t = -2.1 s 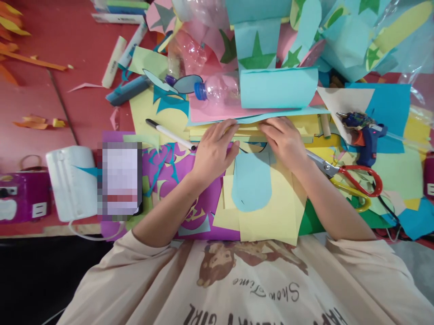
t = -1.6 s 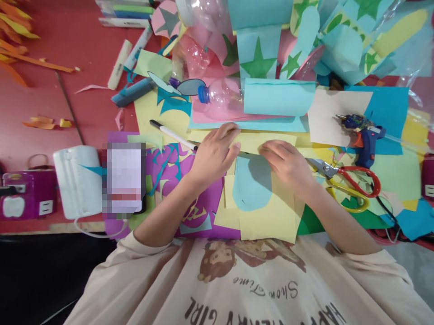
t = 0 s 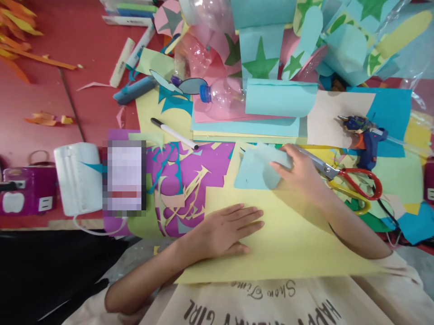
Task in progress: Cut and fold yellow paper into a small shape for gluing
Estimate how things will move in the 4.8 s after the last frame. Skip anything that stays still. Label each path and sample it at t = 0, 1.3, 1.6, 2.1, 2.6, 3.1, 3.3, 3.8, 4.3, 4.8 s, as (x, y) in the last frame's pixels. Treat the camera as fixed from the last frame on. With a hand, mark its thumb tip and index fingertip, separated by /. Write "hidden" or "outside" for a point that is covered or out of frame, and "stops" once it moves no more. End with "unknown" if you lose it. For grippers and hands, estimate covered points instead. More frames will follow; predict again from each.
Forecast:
large yellow paper sheet: (285, 235) (267, 205) (276, 206) (310, 195) (308, 195) (300, 195) stops
light blue paper arch: (261, 167) (243, 147) (223, 135) (219, 141) (203, 143) (258, 144) stops
white marker pen: (176, 135) (176, 135) (176, 135) hidden hidden hidden (180, 138) (164, 128) (181, 121) (278, 193)
black marker cap: (157, 122) (157, 122) (157, 122) (157, 122) (157, 122) (157, 122) (152, 123) (137, 126) hidden hidden
left hand: (250, 255)/(265, 225) (231, 147)/(224, 124) (206, 134)/(202, 121) (201, 130)/(198, 129) (178, 105)/(199, 105) (224, 123)/(240, 115) (168, 132)/(180, 120) (159, 121)/(152, 126) (174, 146)/(181, 140) (258, 197)/(261, 195)
right hand: (273, 164)/(278, 161) (287, 193)/(290, 173) (297, 200)/(292, 182) (299, 198)/(292, 183) (272, 203)/(264, 186) (274, 193)/(257, 183) (264, 195)/(255, 177) (258, 201)/(252, 180) (257, 195)/(253, 174) (265, 201)/(256, 176)

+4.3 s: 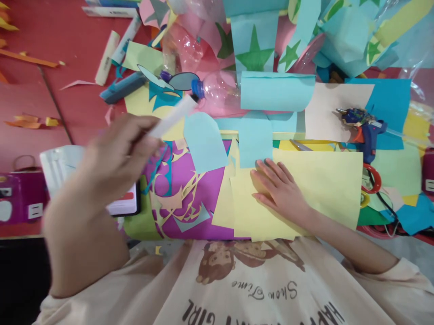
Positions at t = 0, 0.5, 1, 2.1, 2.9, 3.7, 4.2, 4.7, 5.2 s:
light blue paper arch: (256, 141) (256, 141) (256, 141) (256, 141) (256, 141) (256, 141) (256, 141) (244, 137) (245, 138)
white marker pen: (173, 118) (277, 190) (299, 191) (291, 185) (291, 141) (303, 150) (294, 171) (280, 179) (275, 180)
left hand: (166, 145)/(174, 139) (257, 195)/(259, 193) (224, 163)/(220, 152) (260, 190)/(264, 166) (260, 189)/(264, 165) (263, 189)/(266, 166) (264, 190)/(264, 166) (255, 191)/(259, 168) (256, 190)/(257, 170)
right hand: (256, 193)/(251, 172) (264, 199)/(254, 174) (295, 189)/(272, 173) (277, 194)/(274, 175) (291, 132)/(270, 133) (281, 146)/(277, 148) (277, 173)/(266, 161) (267, 190)/(260, 166) (263, 186)/(255, 171)

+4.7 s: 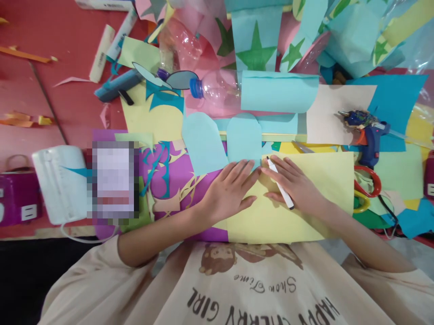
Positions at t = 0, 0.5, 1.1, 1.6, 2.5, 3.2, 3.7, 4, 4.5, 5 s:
white marker pen: (280, 182) (275, 183) (277, 182) (300, 166) (294, 171) (305, 169) (303, 168) (315, 173) (307, 177) (297, 186)
black marker cap: (127, 97) (127, 97) (127, 97) (127, 97) (127, 97) (127, 97) (127, 97) (127, 97) (128, 100) (244, 175)
left hand: (255, 194)/(259, 170) (255, 193)/(257, 172) (255, 193)/(257, 172) (255, 193)/(260, 169) (256, 193)/(262, 168) (256, 192)/(261, 168) (229, 162)/(234, 149) (136, 106)/(133, 96) (128, 109)/(121, 94) (244, 176)/(249, 173)
right hand: (267, 192)/(260, 169) (263, 189)/(255, 173) (265, 188)/(256, 172) (285, 158)/(278, 153) (277, 165)/(277, 165) (286, 160)/(285, 158) (285, 160)/(284, 157) (295, 165)/(294, 162) (319, 176)/(306, 172) (298, 183)/(294, 183)

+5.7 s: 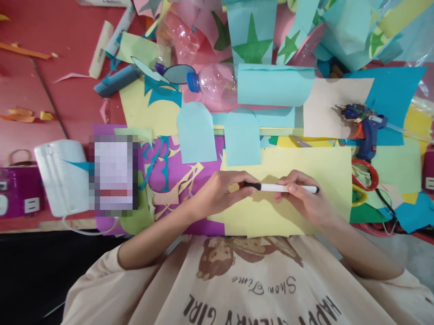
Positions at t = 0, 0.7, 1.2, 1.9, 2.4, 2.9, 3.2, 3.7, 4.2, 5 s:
large yellow paper sheet: (288, 191) (288, 191) (291, 194) (298, 183) (289, 178) (284, 195) (289, 209) (278, 185) (270, 194) (269, 189)
white marker pen: (285, 189) (199, 125) (196, 98) stops
black marker cap: (252, 186) (173, 134) (170, 89) stops
left hand: (254, 190)/(259, 187) (177, 146)/(164, 125) (239, 181)/(248, 163) (238, 176)/(239, 149) (236, 160)/(238, 149) (253, 162)/(256, 157) (280, 170)/(284, 175) (255, 132)/(258, 138) (253, 151)/(248, 148) (246, 145)/(240, 151)
right hand: (285, 186)/(284, 191) (278, 174)/(272, 164) (282, 159)/(280, 153) (322, 149)/(322, 158) (305, 130)/(304, 134) (283, 134)/(286, 139) (272, 133)/(275, 137) (264, 130)/(267, 135) (267, 155)/(261, 140) (270, 151)/(266, 144)

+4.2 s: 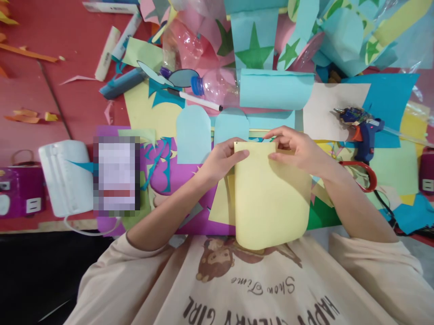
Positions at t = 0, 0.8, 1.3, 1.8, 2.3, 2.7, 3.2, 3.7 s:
left hand: (255, 152)/(250, 150) (248, 146)/(242, 152) (245, 144)/(239, 154) (243, 143)/(237, 155) (241, 144)/(235, 155) (240, 145)/(235, 156) (239, 144)/(233, 156) (242, 146)/(243, 144)
right hand: (269, 156)/(263, 141) (271, 152)/(267, 146) (272, 150)/(270, 146) (272, 150)/(269, 147) stops

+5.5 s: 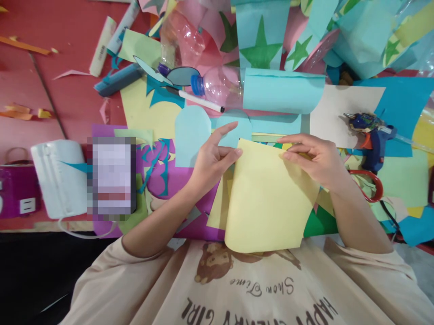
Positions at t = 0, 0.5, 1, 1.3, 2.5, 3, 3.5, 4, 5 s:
large yellow paper sheet: (269, 196) (268, 193) (269, 191) (269, 187) (274, 173) (278, 165) (281, 161) (288, 155) (295, 154)
left hand: (245, 150)/(236, 124) (244, 151)/(236, 122) (245, 153)/(237, 122) (243, 152)/(237, 125) (245, 154)/(237, 164) (243, 154)/(237, 162) (242, 153)/(237, 159) (239, 154)/(238, 158) (237, 152)/(238, 149)
right hand: (282, 154)/(275, 144) (285, 151)/(279, 141) (287, 150)/(282, 138) (290, 147)/(287, 135) (305, 134)/(307, 120) (314, 127)/(318, 113) (322, 123)/(327, 108) (332, 118)/(340, 104) (347, 113)/(360, 94)

